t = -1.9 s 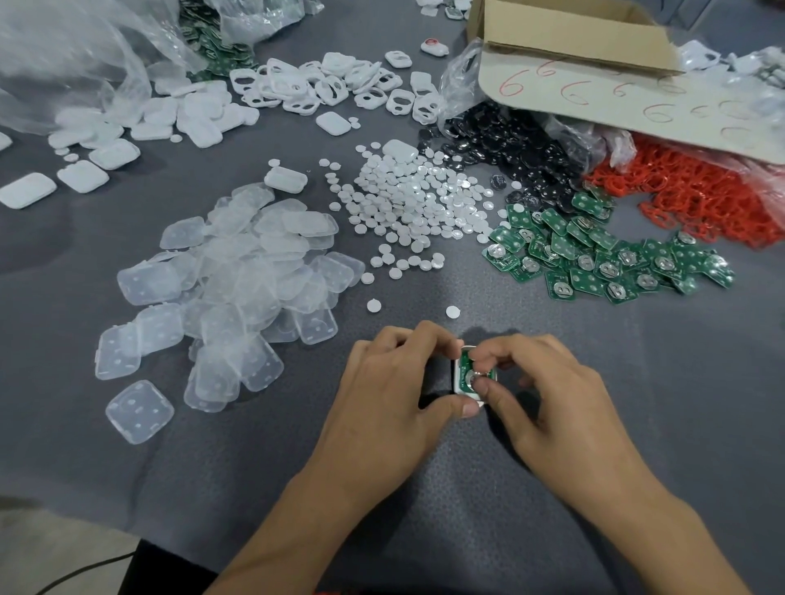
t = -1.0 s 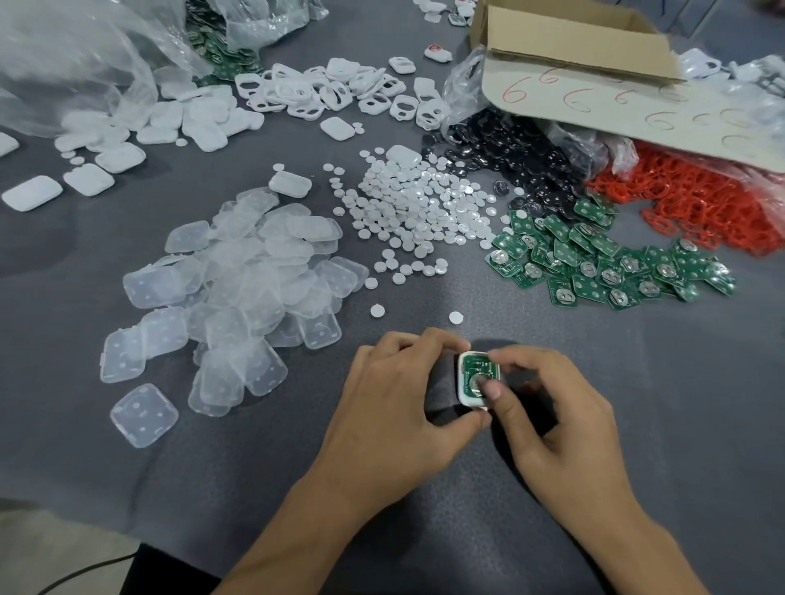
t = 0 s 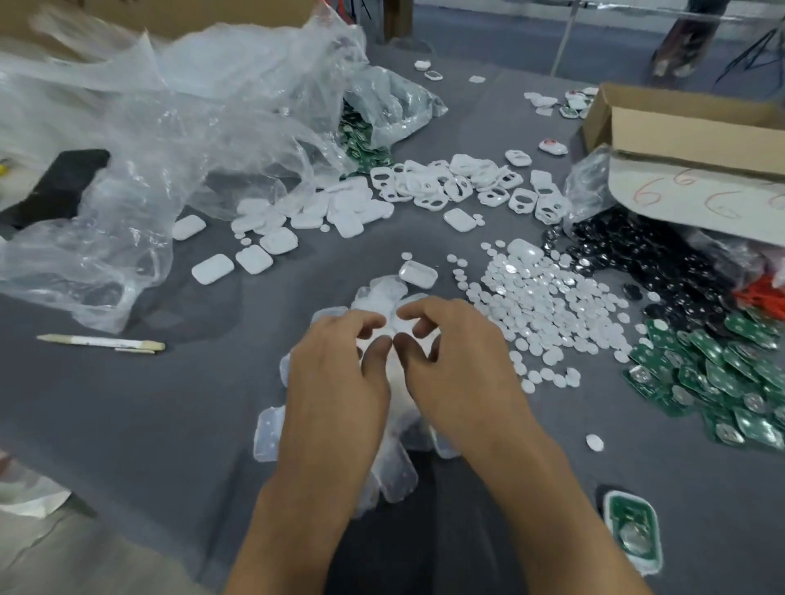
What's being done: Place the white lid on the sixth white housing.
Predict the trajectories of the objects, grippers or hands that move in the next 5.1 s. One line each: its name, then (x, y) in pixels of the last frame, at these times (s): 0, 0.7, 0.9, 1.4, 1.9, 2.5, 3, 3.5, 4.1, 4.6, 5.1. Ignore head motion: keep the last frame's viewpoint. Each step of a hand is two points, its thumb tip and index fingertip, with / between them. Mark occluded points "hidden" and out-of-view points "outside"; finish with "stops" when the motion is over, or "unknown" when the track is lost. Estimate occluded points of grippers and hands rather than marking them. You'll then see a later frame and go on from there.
white plastic housing: (633, 532) (633, 532) (633, 532) (633, 532) (633, 532) (633, 532) (634, 530) (629, 520) (620, 520) (605, 523) (598, 518)
white plastic lid: (254, 259) (278, 268) (286, 271) (601, 433) (697, 562) outside (712, 585) (699, 540) (665, 514) (621, 520) (608, 516)
left hand: (376, 331)/(383, 312) (234, 255)/(247, 245) (279, 235)/(286, 232) (599, 460)/(588, 386) outside/(679, 489) outside/(630, 453) (663, 582)/(609, 447) (638, 531)/(602, 442) (641, 545)/(598, 438) (631, 552)/(592, 437) (615, 526)/(587, 438)
right hand: (397, 334)/(394, 307) (260, 257)/(251, 252) (292, 254)/(281, 240) (615, 442)/(608, 427) outside outside/(704, 588) outside/(683, 558) (713, 586)/(675, 532) (685, 560)/(643, 504) (641, 565)/(605, 523) (628, 544)/(597, 517)

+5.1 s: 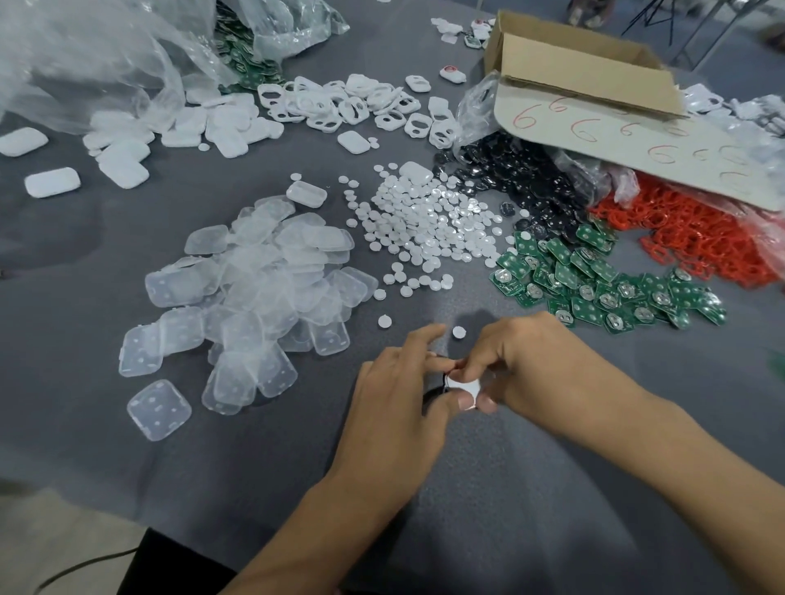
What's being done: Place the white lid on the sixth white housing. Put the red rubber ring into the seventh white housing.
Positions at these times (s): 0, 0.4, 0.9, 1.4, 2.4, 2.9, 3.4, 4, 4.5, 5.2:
white plastic housing: (456, 390) (466, 373) (484, 405) (493, 409) outside hidden hidden hidden hidden outside
white plastic lid: (464, 388) (466, 369) (487, 401) (497, 405) outside hidden hidden hidden hidden outside
white plastic housing: hidden hidden hidden hidden hidden hidden hidden (342, 69) (432, 198) (471, 398)
left hand: (468, 393)/(448, 325) (464, 393)/(462, 333) (486, 406)/(490, 384) (493, 417)/(493, 380) (776, 459)/outside unknown
right hand: (479, 407)/(455, 389) (472, 398)/(473, 362) (504, 398)/(500, 378) (513, 405)/(515, 381) outside unknown

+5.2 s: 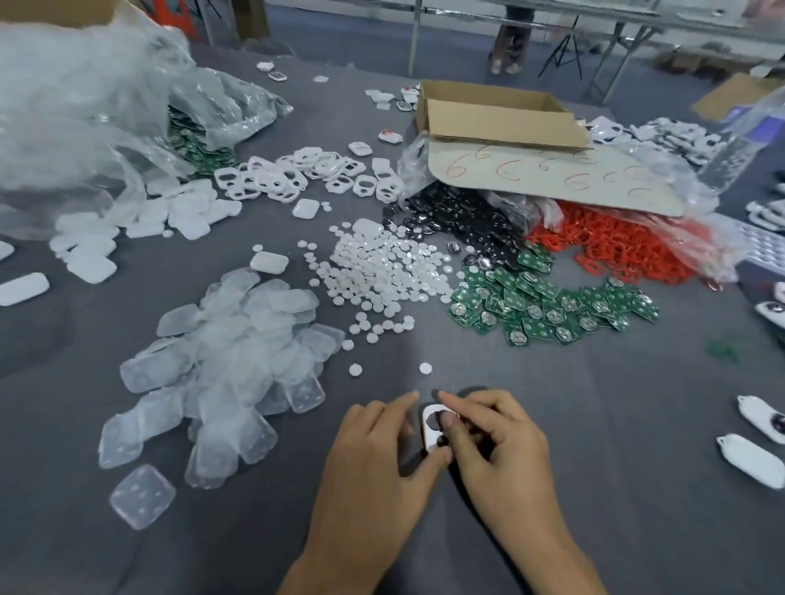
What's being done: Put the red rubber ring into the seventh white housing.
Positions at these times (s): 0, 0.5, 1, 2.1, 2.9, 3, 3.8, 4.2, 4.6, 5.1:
white plastic housing: (435, 429) (454, 401) (454, 401) (454, 401) (449, 443) (448, 445) (450, 441) (450, 441) (450, 441) (439, 436)
red rubber ring: hidden hidden hidden (483, 272) (500, 451) (499, 455) (473, 480) (466, 509) (501, 472) (450, 425)
left hand: (447, 449)/(426, 406) (464, 373)/(472, 345) (566, 252)/(574, 245) (489, 285)/(487, 262) (439, 448)/(445, 439) (442, 448)/(442, 435) (469, 493)/(474, 472) (456, 515)/(458, 481) (468, 481)/(433, 417) (461, 459)/(433, 403)
right hand: (446, 420)/(435, 396) (468, 360)/(462, 335) (583, 255)/(575, 246) (491, 296)/(490, 267) (500, 467)/(489, 443) (503, 463)/(487, 447) (483, 483)/(475, 468) (471, 532)/(478, 516) (494, 493)/(485, 464) (447, 437)/(438, 415)

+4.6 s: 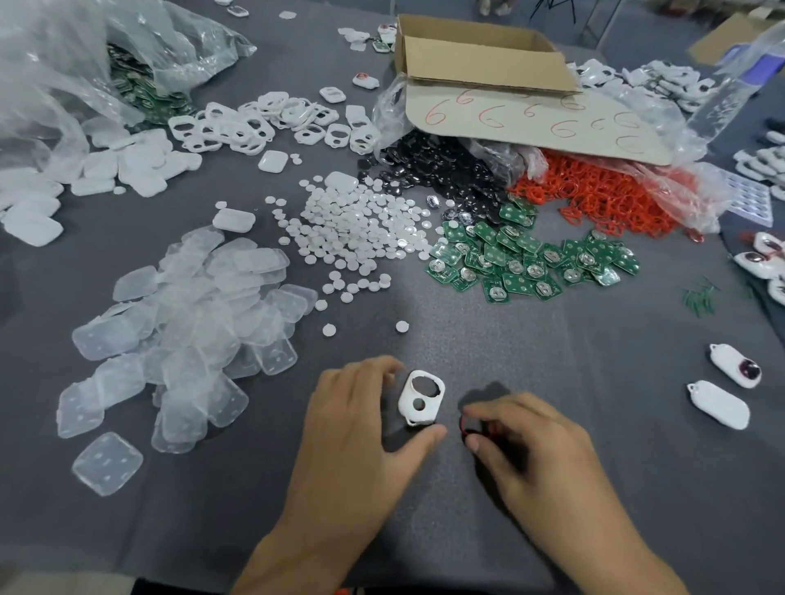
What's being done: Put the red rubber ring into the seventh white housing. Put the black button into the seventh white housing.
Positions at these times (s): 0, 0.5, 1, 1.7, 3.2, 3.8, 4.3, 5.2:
white plastic housing: (421, 397) (413, 393) (411, 393) (412, 394) (401, 412) stops
red rubber ring: (476, 426) (426, 382) (423, 382) (420, 381) hidden hidden hidden hidden
black button: hidden hidden hidden hidden hidden hidden (449, 154) (445, 333)
left hand: (443, 436)/(408, 375) (436, 415)/(408, 361) (437, 414)/(407, 360) (438, 416)/(409, 369) (407, 381)/(393, 369) (453, 192)/(457, 199) (437, 150)/(446, 134) (427, 353)/(415, 292)
right hand: (469, 446)/(460, 419) (423, 395)/(414, 373) (428, 393)/(416, 376) (424, 397)/(410, 385) (411, 359)/(397, 343) (466, 203)/(464, 200) (454, 160)/(447, 136) (444, 361)/(434, 322)

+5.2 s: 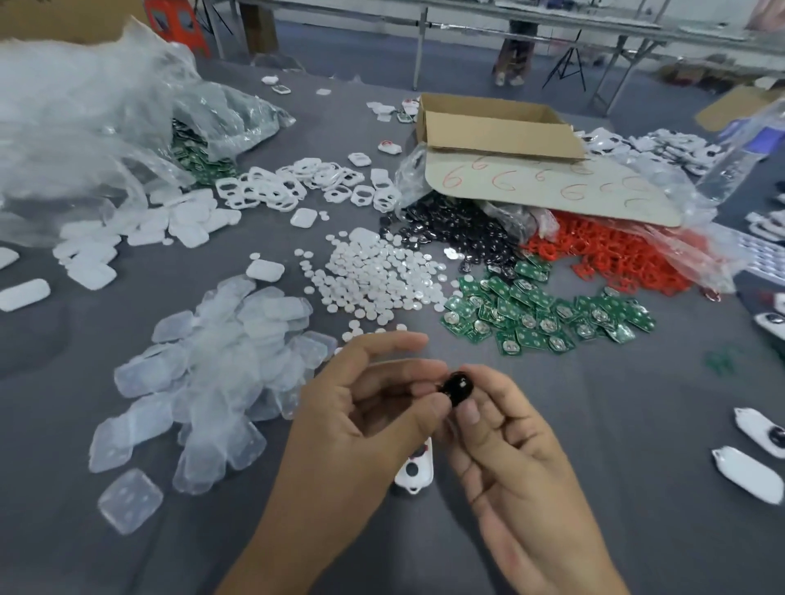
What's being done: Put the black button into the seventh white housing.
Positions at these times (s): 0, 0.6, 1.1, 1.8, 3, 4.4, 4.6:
white plastic housing: (415, 467) (415, 467) (409, 458) (411, 456) (412, 424) stops
red rubber ring: hidden (409, 451) (401, 447) (405, 447) (410, 414) stops
black button: (456, 388) (444, 416) (407, 445) (407, 446) (411, 414) stops
small white round button: (416, 377) (416, 377) (416, 377) (416, 377) (444, 417) hidden hidden
left hand: (439, 407)/(429, 349) (422, 464)/(393, 375) (437, 497)/(403, 379) (443, 513)/(415, 388) (431, 468)/(407, 370) (426, 462)/(416, 395) (426, 459)/(415, 390)
right hand: (455, 416)/(447, 376) (442, 438)/(435, 412) (420, 453)/(409, 461) (416, 436)/(419, 427) (454, 415)/(449, 416) (420, 432)/(422, 438) (425, 433)/(417, 433)

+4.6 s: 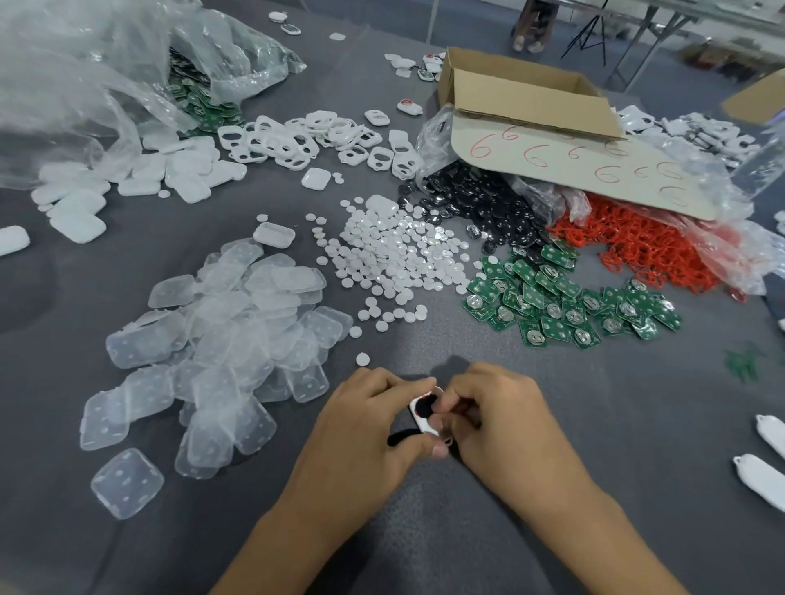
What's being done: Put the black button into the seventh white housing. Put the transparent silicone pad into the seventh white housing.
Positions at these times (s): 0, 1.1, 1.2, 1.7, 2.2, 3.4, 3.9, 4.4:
transparent silicone pad: hidden hidden hidden hidden hidden (380, 243) (468, 301) (471, 302)
left hand: (448, 452)/(438, 378) (447, 405)/(439, 352) (435, 374)/(440, 346) (425, 312)/(442, 298) (388, 314)/(398, 300) (360, 248)/(367, 236) (457, 303)/(460, 294) (457, 307)/(469, 272)
right hand: (445, 423)/(439, 425) (471, 385)/(465, 366) (460, 363)/(453, 344) (440, 315)/(427, 299) (509, 349)/(502, 334) (385, 254)/(375, 257) (485, 299)/(465, 284) (473, 301)/(464, 292)

